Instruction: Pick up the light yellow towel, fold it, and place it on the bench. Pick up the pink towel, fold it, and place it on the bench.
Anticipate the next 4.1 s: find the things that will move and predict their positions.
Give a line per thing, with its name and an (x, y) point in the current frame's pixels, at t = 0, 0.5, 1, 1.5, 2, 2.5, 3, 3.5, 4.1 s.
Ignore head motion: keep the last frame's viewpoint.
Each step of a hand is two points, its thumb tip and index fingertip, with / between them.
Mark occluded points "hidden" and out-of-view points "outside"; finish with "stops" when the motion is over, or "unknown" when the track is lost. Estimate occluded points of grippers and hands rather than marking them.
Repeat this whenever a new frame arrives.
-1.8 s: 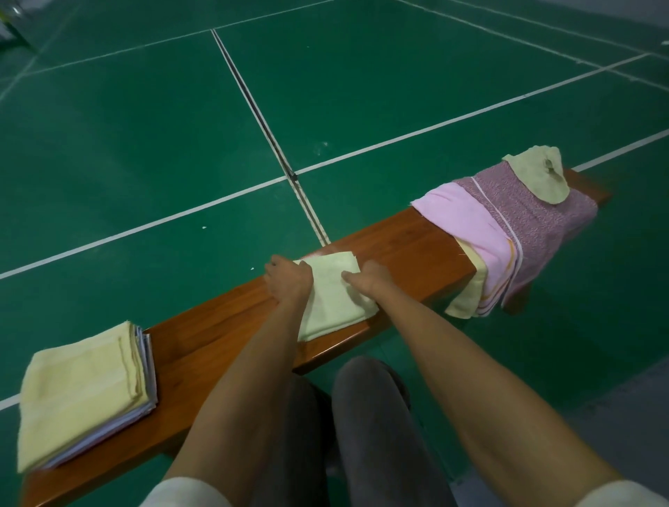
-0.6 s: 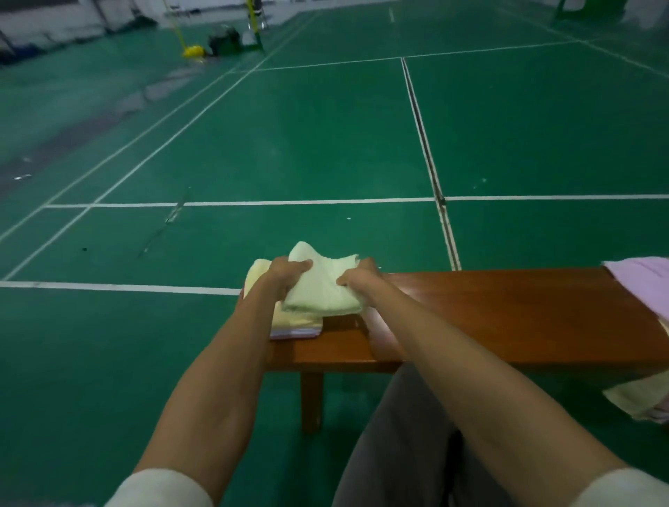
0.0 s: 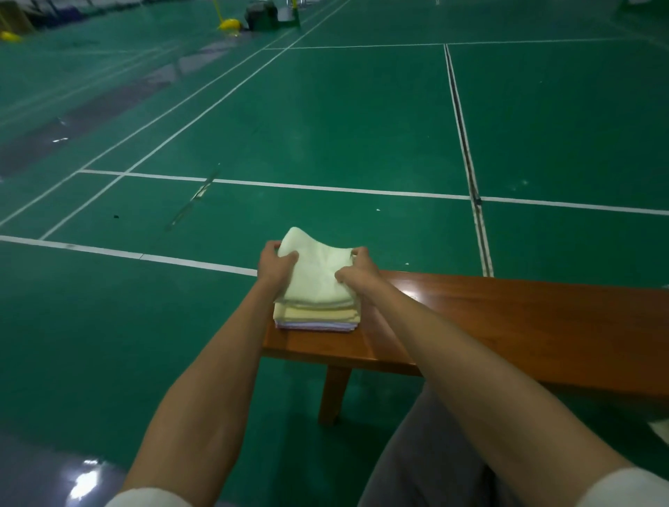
pale yellow-green towel: (316, 274) (322, 285) (323, 283) (324, 286) (301, 273) stops
left hand: (294, 254)/(284, 249) (312, 254)/(313, 242) (317, 274)/(317, 254) (325, 269)/(322, 248) (453, 243)/(455, 232) (668, 279)/(668, 271) outside outside outside
right hand: (342, 278)/(354, 258) (335, 276)/(344, 251) (320, 283)/(338, 257) (331, 278)/(339, 254) (456, 260)/(464, 235) (667, 298)/outside outside outside outside

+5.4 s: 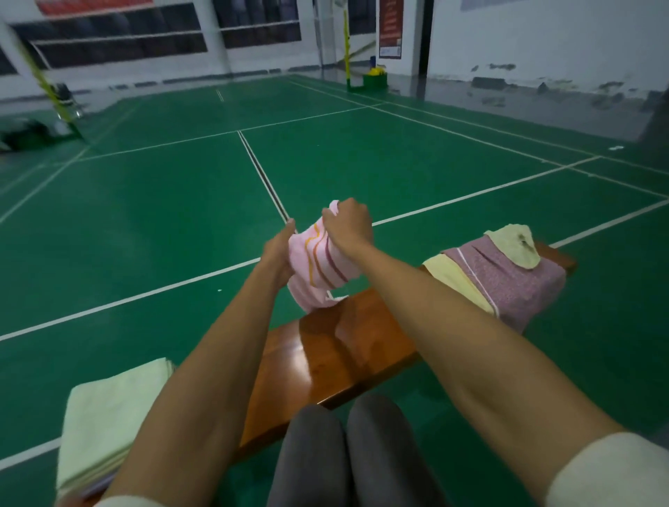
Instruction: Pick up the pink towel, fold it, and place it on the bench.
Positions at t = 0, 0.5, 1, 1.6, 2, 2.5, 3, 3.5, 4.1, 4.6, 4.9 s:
pink striped towel: (319, 261) (298, 249) (287, 239) (290, 267) (289, 294) (287, 265) (288, 290) (287, 277) (295, 282) (292, 285) (290, 280)
left hand: (298, 222)/(302, 236) (289, 237)/(289, 249) (274, 154)/(293, 181) (274, 215)/(296, 238) (275, 227)/(280, 237) (249, 198)/(261, 205) (238, 239)/(229, 244) (209, 227)/(214, 213) (223, 243)/(228, 231) (205, 233)/(205, 227) (217, 234)/(213, 226)
right hand: (329, 211)/(333, 224) (314, 176)/(307, 173) (285, 271)/(314, 249) (289, 182)/(285, 204) (284, 223)/(292, 241) (297, 227)/(286, 238) (321, 203)/(343, 195) (354, 210)/(360, 193) (375, 207)/(367, 205) (370, 232)/(364, 234) (364, 219)/(358, 211)

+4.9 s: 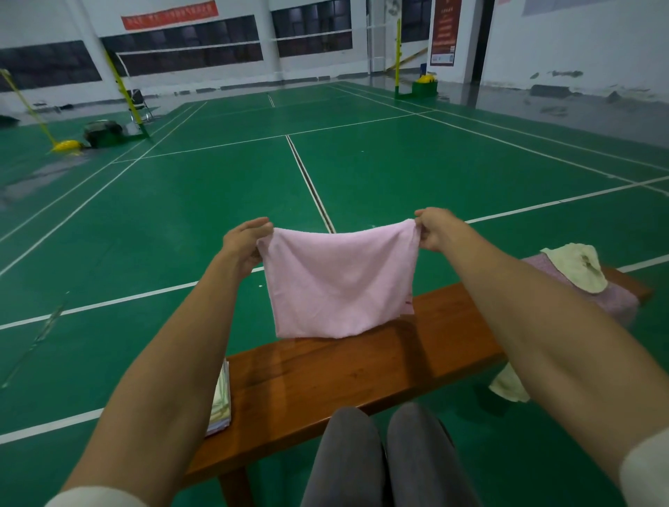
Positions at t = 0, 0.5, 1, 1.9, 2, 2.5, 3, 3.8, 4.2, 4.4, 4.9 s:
pink striped towel: (340, 281) (341, 273) (336, 267) (317, 271) (317, 271) (326, 269) (326, 249) (339, 373) (337, 371) (336, 366) (336, 362)
left hand: (274, 232)/(270, 224) (263, 236)/(265, 239) (257, 226)/(251, 241) (238, 221)/(232, 236) (239, 222)/(233, 237) (243, 224)/(242, 235) (246, 216)/(251, 220) (276, 367)/(270, 371) (265, 349)/(262, 353) (259, 345)/(259, 354) (261, 336)/(262, 343)
right hand: (416, 227)/(412, 218) (420, 207)/(416, 214) (406, 190)/(403, 197) (382, 209)/(402, 209) (383, 207)/(399, 209) (394, 190)/(391, 201) (399, 191)/(394, 189) (416, 345)/(414, 346) (409, 332)/(408, 334) (410, 318)/(412, 324) (400, 307)/(404, 313)

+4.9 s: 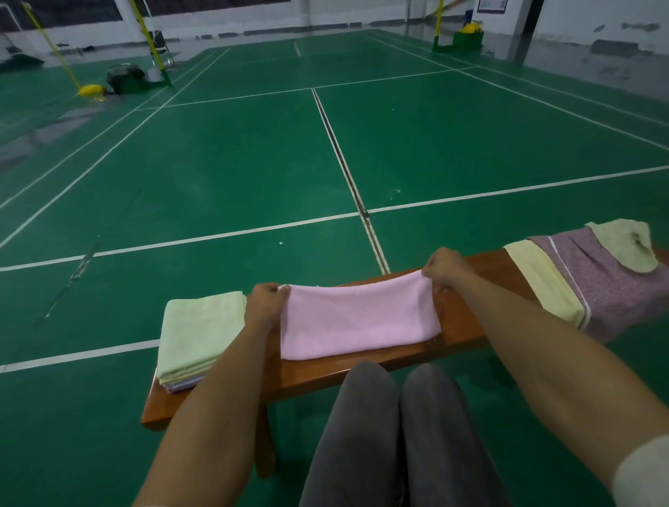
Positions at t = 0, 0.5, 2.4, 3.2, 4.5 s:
pink striped towel: (359, 318) (357, 316) (384, 311) (401, 312) (393, 311)
left hand: (286, 287)/(286, 294) (288, 290)/(287, 302) (336, 280)/(332, 289) (401, 274)/(395, 282) (385, 295)/(367, 305)

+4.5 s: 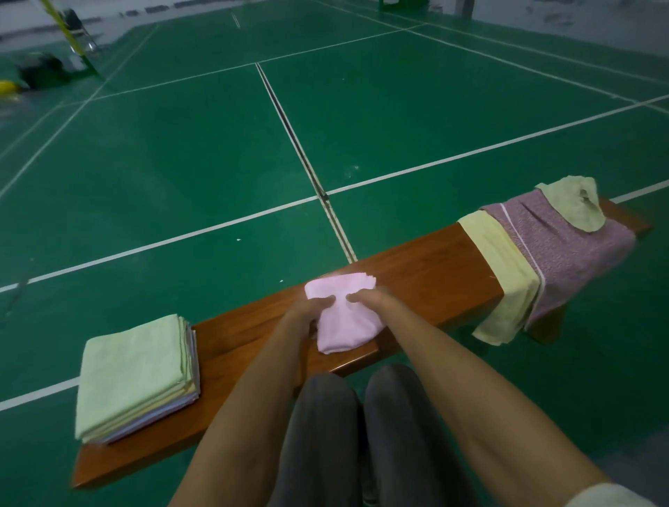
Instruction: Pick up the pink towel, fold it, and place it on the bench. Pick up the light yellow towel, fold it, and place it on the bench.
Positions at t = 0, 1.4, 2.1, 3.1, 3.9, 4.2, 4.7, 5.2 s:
pink striped towel: (344, 313) (214, 317) (182, 336) (182, 352) (150, 351) stops
left hand: (336, 295)/(319, 307) (143, 324)/(139, 332) (79, 350)/(79, 357) (128, 362)/(121, 335) (180, 312)/(175, 290) (244, 285)/(241, 266) (366, 258)/(365, 244) (464, 252)/(463, 240)
right hand: (346, 295)/(366, 295) (195, 308)/(206, 306) (171, 326)/(175, 320) (138, 356)/(138, 326) (180, 315)/(184, 288) (244, 286)/(251, 264) (369, 259)/(376, 241) (470, 254)/(472, 239)

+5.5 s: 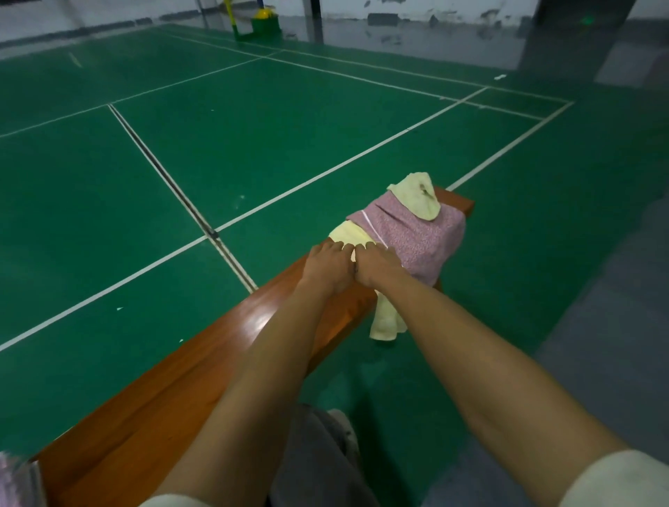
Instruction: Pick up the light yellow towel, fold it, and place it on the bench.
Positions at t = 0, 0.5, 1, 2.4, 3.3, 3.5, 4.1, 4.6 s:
small stained yellow towel: (417, 195) (417, 195) (410, 210) (371, 243) (334, 272) (304, 243) (199, 301) (189, 329)
mauve speckled towel: (416, 233) (416, 233) (391, 253) (323, 316) (302, 322) stops
long yellow towel: (353, 236) (353, 236) (331, 243) (267, 282) (337, 397) stops
left hand: (350, 263)/(349, 251) (361, 260)/(359, 246) (344, 271)/(338, 273) (304, 283)/(307, 286) (307, 250)/(303, 231) (282, 243)/(278, 246) (122, 310)/(108, 320) (76, 358)/(73, 362)
right hand: (356, 264)/(359, 251) (372, 282)/(395, 252) (346, 281)/(352, 275) (319, 292)/(320, 282) (301, 229)/(303, 231) (282, 211)/(278, 213) (214, 238)/(213, 241) (203, 268)/(203, 285)

